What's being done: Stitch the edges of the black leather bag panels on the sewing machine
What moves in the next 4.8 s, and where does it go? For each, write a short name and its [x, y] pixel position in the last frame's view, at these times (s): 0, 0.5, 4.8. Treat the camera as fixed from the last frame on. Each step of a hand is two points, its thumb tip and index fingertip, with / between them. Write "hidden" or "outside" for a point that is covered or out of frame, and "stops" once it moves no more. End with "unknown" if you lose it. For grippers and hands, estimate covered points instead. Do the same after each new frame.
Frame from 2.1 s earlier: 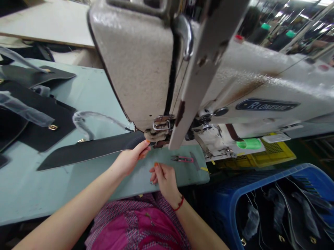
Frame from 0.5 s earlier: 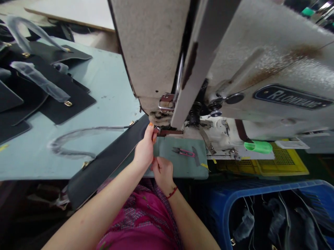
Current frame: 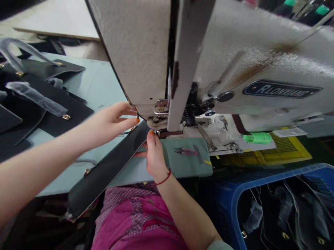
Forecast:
left hand: [140, 124]/[139, 113] [145, 108]/[146, 106] unknown
right hand: [149, 131]/[143, 130] [145, 133]/[145, 147] [178, 139]/[168, 154]

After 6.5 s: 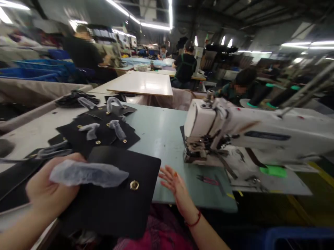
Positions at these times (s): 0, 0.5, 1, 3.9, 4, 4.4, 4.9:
black leather bag panel with wrapped handle: [112, 193] [155, 205] [153, 185] hidden [126, 164] [148, 185] [152, 171]
right hand: [172, 174]/[164, 168] [206, 200]/[196, 200] [154, 239]/[150, 206] [168, 212]/[167, 182] [157, 224]/[157, 186] [175, 188]/[169, 188] [175, 181]/[169, 187]

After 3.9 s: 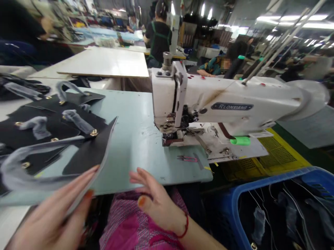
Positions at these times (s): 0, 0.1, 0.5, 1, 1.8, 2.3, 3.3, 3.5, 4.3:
black leather bag panel with wrapped handle: hidden [98, 158] [131, 172] [134, 158] [150, 138] [151, 137] [147, 137] [147, 135] [137, 133]
right hand: [136, 198]/[139, 168] [122, 213]/[128, 174] [153, 171]/[149, 172] [149, 166]/[144, 172] [163, 141]/[158, 149] [161, 141]/[158, 151] [160, 139]/[154, 148] [160, 139]/[153, 148] [162, 140]/[158, 151]

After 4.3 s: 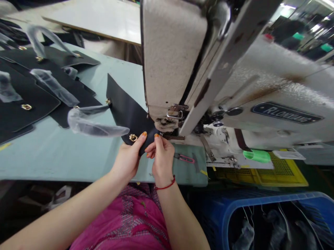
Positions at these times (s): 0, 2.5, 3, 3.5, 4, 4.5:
black leather bag panel with wrapped handle: [130, 117] [129, 142] [129, 142] [122, 140] [117, 142] [121, 144]
pink thread snips: [185, 158] [147, 127] [174, 161] [185, 157] stops
right hand: [157, 135]/[150, 147] [149, 132]/[152, 131] [172, 163]/[172, 158] [160, 147]/[154, 150] [158, 148]/[160, 161] [160, 140]/[164, 153]

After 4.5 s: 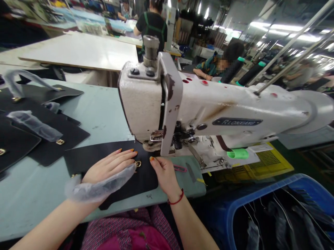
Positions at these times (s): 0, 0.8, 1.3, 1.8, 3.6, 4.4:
black leather bag panel with wrapped handle: [112, 170] [118, 166] [116, 167] [116, 164] [112, 159] [112, 159]
left hand: [125, 169]/[134, 161] [129, 157]/[133, 151] [130, 158]/[130, 150] [126, 161]/[131, 153] [141, 182]/[135, 190] [146, 153]/[142, 165]
right hand: [151, 158]/[158, 170] [151, 171]/[147, 183] [150, 174]/[146, 185] [150, 175]/[148, 189] [148, 151]/[148, 166] [151, 154]/[148, 161]

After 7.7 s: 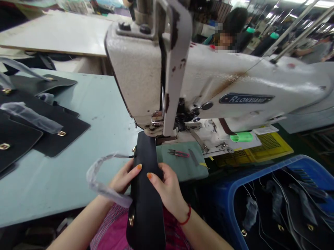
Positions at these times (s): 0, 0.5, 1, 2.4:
black leather bag panel with wrapped handle: [146, 191] [149, 192] [149, 192] [139, 160]
left hand: [142, 167]/[143, 161] [147, 166]/[143, 160] [149, 164]/[146, 161] [145, 133]/[145, 128]
right hand: [150, 174]/[149, 168] [155, 173]/[155, 177] [156, 168]/[163, 178] [150, 140]/[156, 152]

